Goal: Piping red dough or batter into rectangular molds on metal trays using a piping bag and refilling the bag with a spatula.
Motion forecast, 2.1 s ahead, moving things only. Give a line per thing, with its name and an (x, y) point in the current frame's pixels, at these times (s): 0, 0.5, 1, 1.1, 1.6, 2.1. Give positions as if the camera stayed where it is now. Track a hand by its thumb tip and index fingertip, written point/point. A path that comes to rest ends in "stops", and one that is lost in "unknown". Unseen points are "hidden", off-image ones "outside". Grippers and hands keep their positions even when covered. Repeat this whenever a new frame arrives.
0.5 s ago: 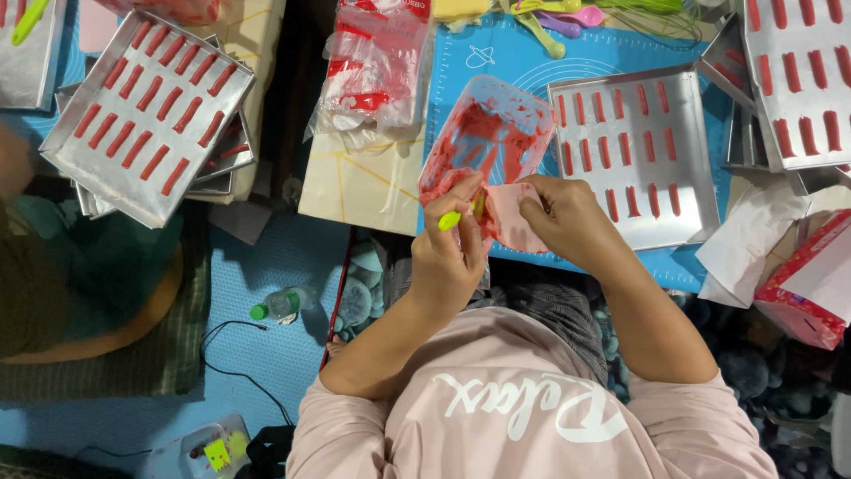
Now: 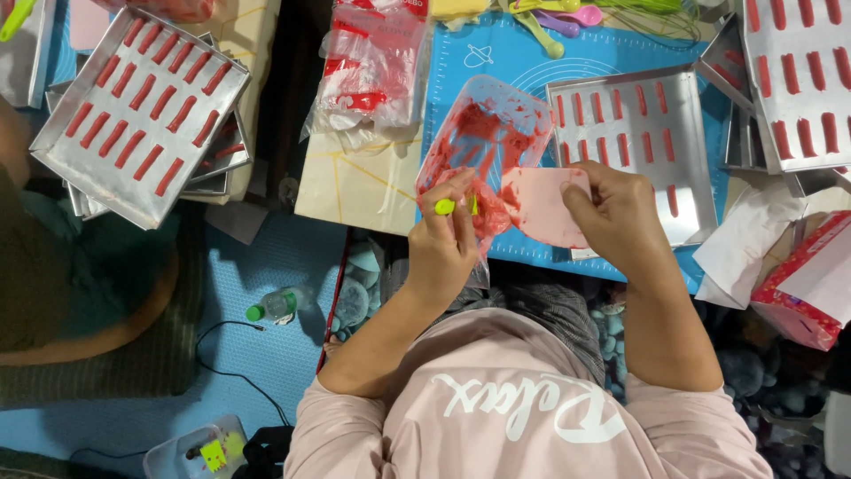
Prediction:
pink plastic dough scraper: (545, 205) (515, 215) (519, 209) (530, 205) (556, 142) (512, 133)
lime green spatula: (453, 206) (430, 207) (436, 205) (442, 196) (416, 194) (440, 104)
left hand: (462, 196)/(461, 199) (439, 200)/(435, 196) (447, 195)/(444, 197) (450, 188)/(447, 188) (426, 181)/(421, 187) (451, 114)/(452, 111)
right hand: (575, 189)/(555, 187) (535, 197)/(520, 201) (539, 192)/(528, 191) (555, 191)/(541, 187) (581, 129)/(576, 132) (527, 118)/(532, 119)

